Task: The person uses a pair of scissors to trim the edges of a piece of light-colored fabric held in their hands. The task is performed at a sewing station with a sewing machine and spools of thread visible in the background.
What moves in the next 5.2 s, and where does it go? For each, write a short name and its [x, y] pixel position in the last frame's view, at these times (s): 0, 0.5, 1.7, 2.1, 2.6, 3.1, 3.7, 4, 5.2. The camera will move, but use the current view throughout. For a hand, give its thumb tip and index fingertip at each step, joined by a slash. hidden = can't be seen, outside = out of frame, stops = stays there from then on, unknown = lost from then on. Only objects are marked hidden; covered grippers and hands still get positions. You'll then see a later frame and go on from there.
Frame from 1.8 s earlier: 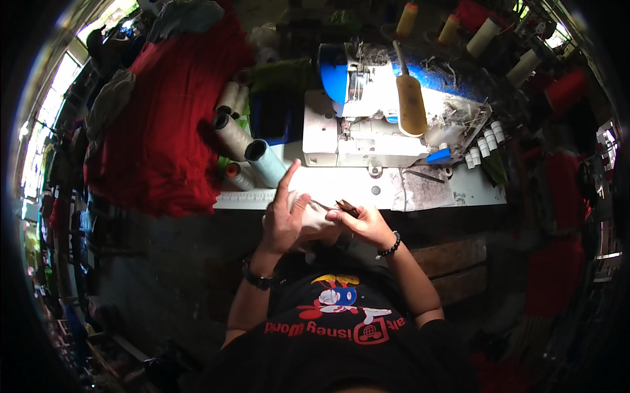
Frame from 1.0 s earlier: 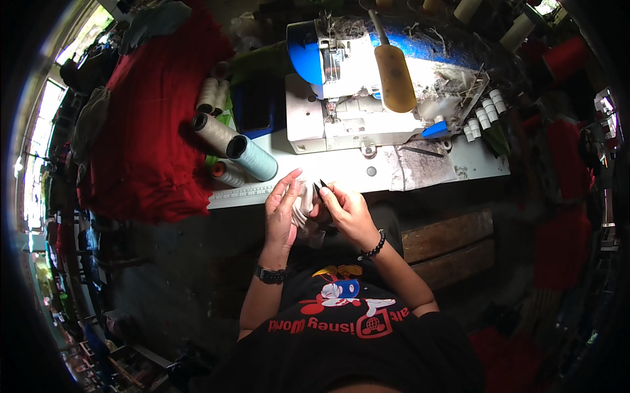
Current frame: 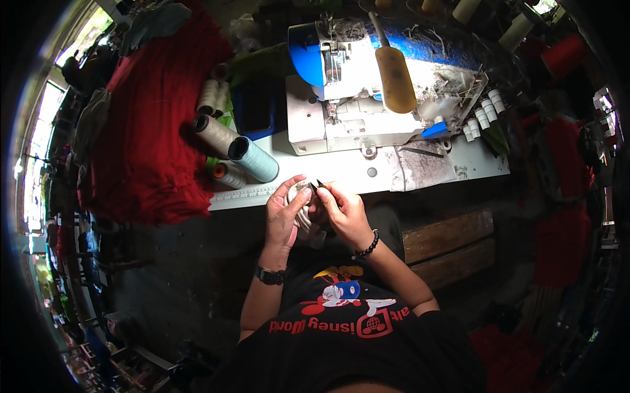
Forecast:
light beige fabric piece: [307, 212] [316, 214] [308, 214] [316, 219] [308, 206] [320, 208] [307, 209] stops
small black thread scissors: [320, 190] [344, 188] [322, 207] [373, 174] [343, 190] [343, 171] [321, 188] stops
left hand: [308, 192]/[305, 177] [309, 193]/[306, 180] [317, 204]/[315, 186] [304, 200]/[295, 174] [287, 181]/[283, 164] [308, 188]/[299, 165] [306, 186]/[296, 160] [307, 188]/[296, 160] [305, 189]/[290, 158]
right hand: [322, 191]/[317, 195] [328, 193]/[329, 188] [320, 223]/[329, 208] [370, 185]/[370, 180] [324, 198]/[326, 195] [327, 174]/[328, 174] [317, 192]/[315, 189] stops

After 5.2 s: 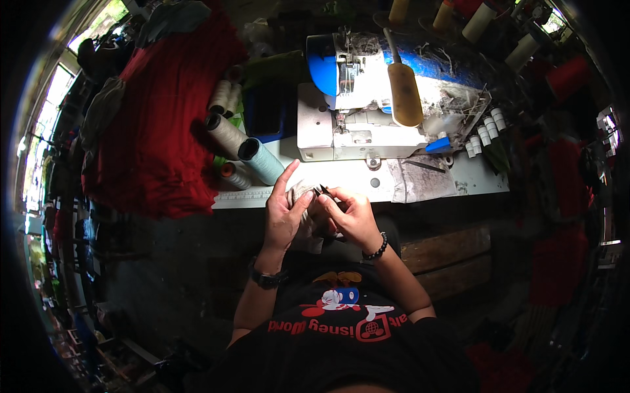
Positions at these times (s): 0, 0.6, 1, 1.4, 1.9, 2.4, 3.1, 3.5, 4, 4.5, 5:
light beige fabric piece: [309, 214] [309, 215] [308, 215] [308, 215] [309, 215] [309, 213] [307, 215] [307, 216] [316, 216] [320, 205] [320, 211]
small black thread scissors: [324, 194] [323, 192] [323, 193] [322, 192] [322, 193] [323, 191] [321, 191] [321, 192] [329, 202] [334, 199] [339, 196]
left hand: [311, 194]/[297, 162] [310, 193]/[297, 161] [310, 193]/[294, 159] [309, 194]/[296, 161] [307, 192]/[298, 161] [308, 192]/[300, 163] [307, 193]/[298, 164] [310, 197]/[306, 167] [313, 204]/[319, 180] [319, 194]/[320, 174] [317, 195]/[314, 169]
right hand: [322, 199]/[319, 199] [322, 196]/[318, 196] [322, 198]/[317, 200] [321, 199]/[318, 203] [323, 196]/[316, 198] [323, 194]/[318, 199] [320, 194]/[318, 198] [325, 190]/[317, 198] [325, 199]/[325, 210] [319, 232]/[327, 234] [324, 194]/[329, 182]

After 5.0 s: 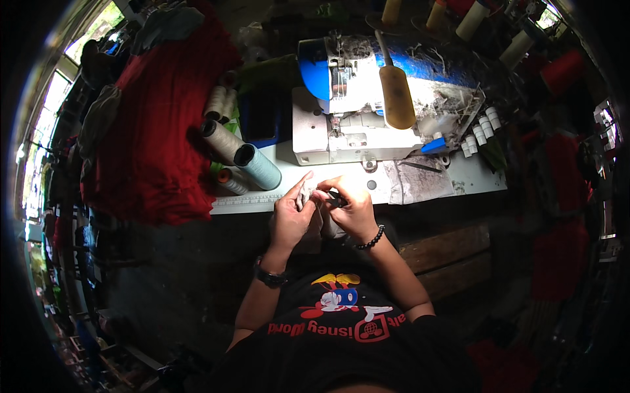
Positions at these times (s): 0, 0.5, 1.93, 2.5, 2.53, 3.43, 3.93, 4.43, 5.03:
left hand: [314, 199]/[311, 173] [310, 205]/[308, 185] [309, 196]/[304, 179] [310, 198]/[308, 184] stops

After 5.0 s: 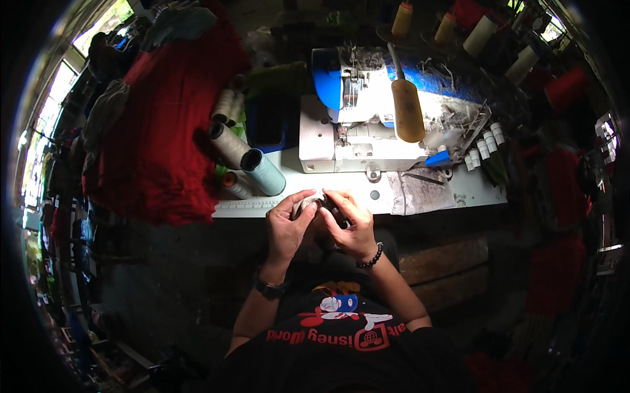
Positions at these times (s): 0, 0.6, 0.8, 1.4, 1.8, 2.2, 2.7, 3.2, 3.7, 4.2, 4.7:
light beige fabric piece: [313, 218] [320, 226] [315, 214] [326, 230] [323, 224] [327, 227] [327, 222] [323, 220] [324, 224] [311, 221] [311, 221]
small black thread scissors: [332, 208] [333, 207] [333, 206] [334, 205] [337, 207] [357, 196] [358, 193] [350, 191] [357, 192] [330, 203] [330, 204]
left hand: [313, 205]/[313, 192] [313, 209]/[314, 198] [315, 208]/[316, 197] [315, 206]/[316, 195] [326, 210]/[321, 197] [324, 205]/[317, 182] [314, 194]/[317, 199] [304, 188]/[308, 186] [302, 191]/[304, 186] [311, 198]/[306, 187] [311, 199]/[306, 188]
right hand: [325, 211]/[327, 191] [325, 211]/[322, 194] [315, 237]/[313, 213] [330, 211]/[330, 197] [332, 214]/[335, 198] [345, 190]/[342, 185] [340, 194]/[339, 194] [333, 189]/[335, 178] [348, 188]/[349, 181] [325, 209]/[332, 186] [326, 207]/[333, 184]

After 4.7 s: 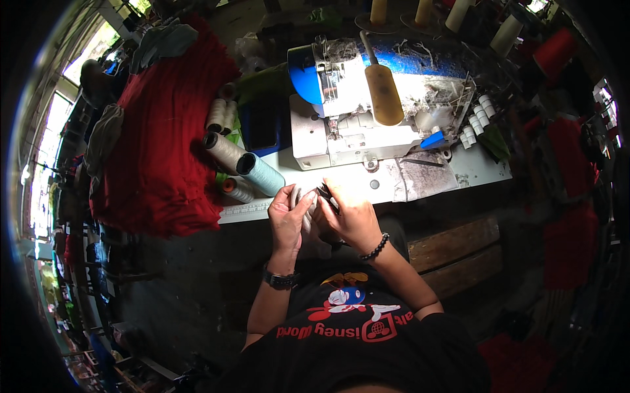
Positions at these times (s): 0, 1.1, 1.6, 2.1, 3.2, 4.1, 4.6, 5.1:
light beige fabric piece: [311, 216] [309, 216] [310, 216] [320, 217] [324, 222] [322, 218] [316, 216] [310, 213]
small black thread scissors: [328, 197] [325, 199] [325, 199] [334, 203] [335, 206] [346, 183] [338, 191] [328, 199]
left hand: [309, 195]/[303, 184] [307, 195]/[301, 186] [309, 196]/[304, 188] [309, 198]/[307, 189] [323, 203]/[323, 197] [301, 196]/[300, 205] [313, 198]/[306, 195] [312, 200]/[306, 197]
right hand: [324, 201]/[328, 178] [321, 203]/[323, 180] [322, 201]/[322, 178] [325, 210]/[320, 183] [331, 213]/[328, 198] [329, 187]/[333, 194] [331, 196]/[336, 172] [325, 205]/[329, 182]

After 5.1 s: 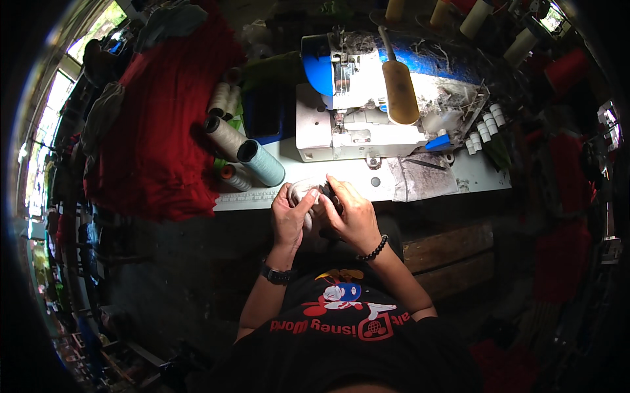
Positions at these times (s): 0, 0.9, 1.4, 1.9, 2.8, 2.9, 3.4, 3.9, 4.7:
light beige fabric piece: [309, 206] [311, 206] [311, 205] [321, 216] [325, 215] [328, 216] [330, 218] [322, 220] [328, 218]
small black thread scissors: [330, 194] [331, 195] [332, 192] [334, 194] [342, 199] [353, 201] [356, 205] [342, 222] [387, 200]
left hand: [313, 193]/[306, 190] [312, 195]/[306, 191] [313, 194]/[307, 195] [316, 194]/[311, 196] [332, 201]/[323, 201] [336, 204]/[327, 202] [339, 213]/[332, 209] [334, 208]/[325, 209] [320, 201]/[311, 205]
right hand: [326, 199]/[331, 177] [328, 200]/[333, 178] [330, 197]/[333, 174] [331, 199]/[332, 187] [341, 207]/[344, 192] [350, 210]/[353, 196] [353, 214]/[358, 201] [342, 229]/[349, 215] [386, 207]/[393, 197]

